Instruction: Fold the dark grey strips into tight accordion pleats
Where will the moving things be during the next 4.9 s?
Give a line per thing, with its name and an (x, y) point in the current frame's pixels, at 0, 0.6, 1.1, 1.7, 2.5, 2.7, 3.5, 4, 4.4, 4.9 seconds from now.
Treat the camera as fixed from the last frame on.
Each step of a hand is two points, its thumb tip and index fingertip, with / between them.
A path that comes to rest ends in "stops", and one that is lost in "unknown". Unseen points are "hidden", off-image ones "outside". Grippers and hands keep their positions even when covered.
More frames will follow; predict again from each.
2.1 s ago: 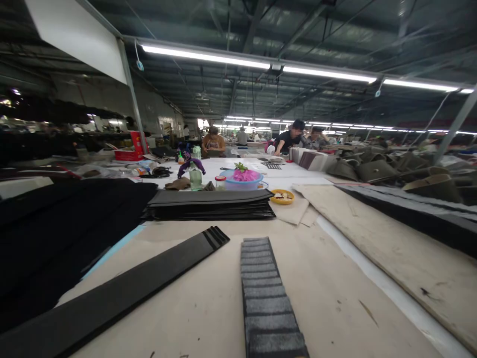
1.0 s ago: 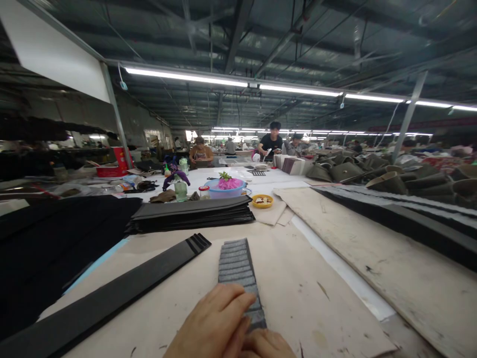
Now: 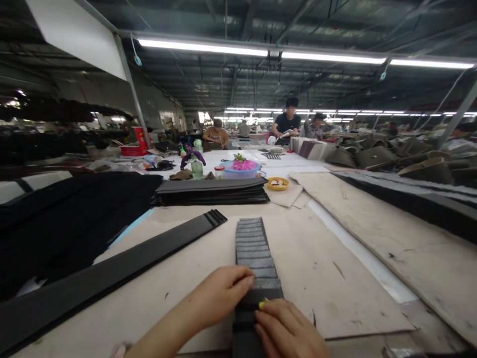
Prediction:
staggered stack of dark grey strips: (256, 286) (250, 310) (248, 301) (254, 307) (258, 301) (259, 299) (257, 284) (251, 299) stops
left hand: (252, 281)/(258, 283) (267, 293)/(281, 284) (273, 300)/(282, 303) (249, 297)/(259, 291) (217, 315)/(245, 297) (220, 294)/(240, 291) (250, 263)/(250, 269) (264, 282)/(276, 270) (265, 280)/(273, 282) (262, 288)/(271, 286)
right hand: (266, 323)/(255, 318) (273, 334)/(257, 314) (275, 332)/(261, 319) (267, 304)/(261, 281) (260, 299)/(249, 296) (260, 299)/(250, 298) (266, 302)/(255, 303) (266, 301)/(257, 309) (264, 305)/(260, 313) (262, 308)/(259, 312)

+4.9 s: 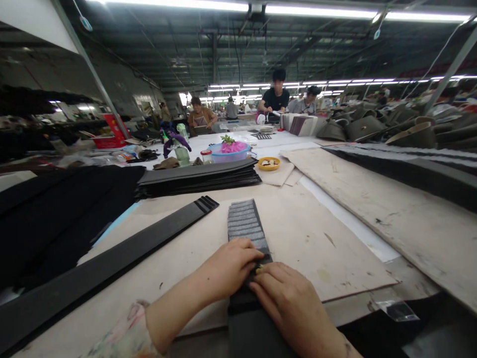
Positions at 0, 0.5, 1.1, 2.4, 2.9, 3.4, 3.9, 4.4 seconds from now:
staggered stack of dark grey strips: (249, 272) (244, 275) (242, 252) (242, 249) (246, 274) (244, 262) (245, 255) (245, 252)
left hand: (255, 266)/(264, 262) (239, 271)/(245, 261) (236, 275)/(245, 271) (230, 258)/(237, 253) (231, 252)/(237, 246) (234, 247)/(237, 249) (181, 210)/(192, 199) (239, 250)/(244, 253)
right hand: (255, 285)/(253, 289) (250, 271)/(244, 255) (253, 272)/(244, 269) unknown

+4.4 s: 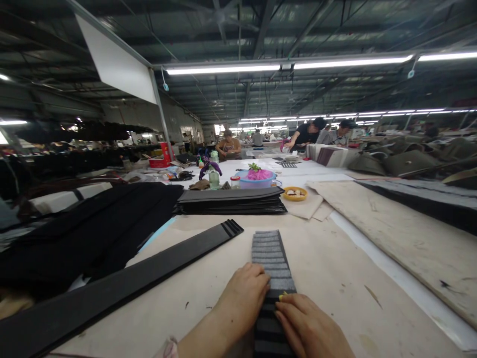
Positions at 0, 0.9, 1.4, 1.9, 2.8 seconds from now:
staggered stack of dark grey strips: (273, 288) (273, 287) (273, 282) (271, 290) (276, 303)
left hand: (266, 285)/(271, 290) (268, 280)/(268, 281) (271, 279)/(271, 281) (276, 296)/(286, 283) (284, 291)/(295, 296)

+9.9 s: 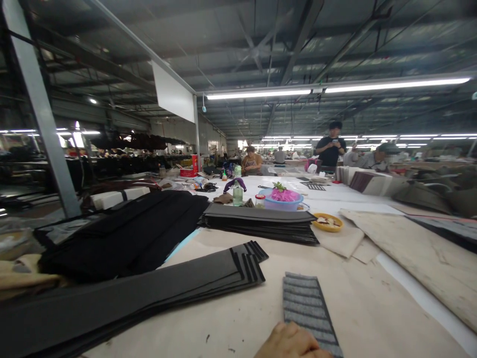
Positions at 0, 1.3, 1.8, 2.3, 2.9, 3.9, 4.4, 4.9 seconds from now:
staggered stack of dark grey strips: hidden (308, 317) (309, 320) outside outside outside outside hidden

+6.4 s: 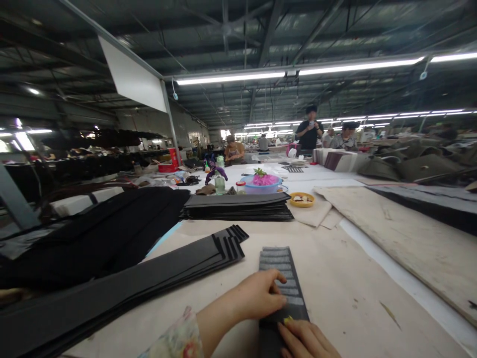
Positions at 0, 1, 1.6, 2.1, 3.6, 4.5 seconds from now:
staggered stack of dark grey strips: (282, 301) (284, 321) (286, 353) (288, 346) (282, 336) (278, 304)
left hand: (283, 303)/(286, 286) (290, 321)/(299, 308) (292, 316)/(307, 315) (296, 326)/(309, 327) (275, 324)/(283, 325) (257, 346)/(273, 319)

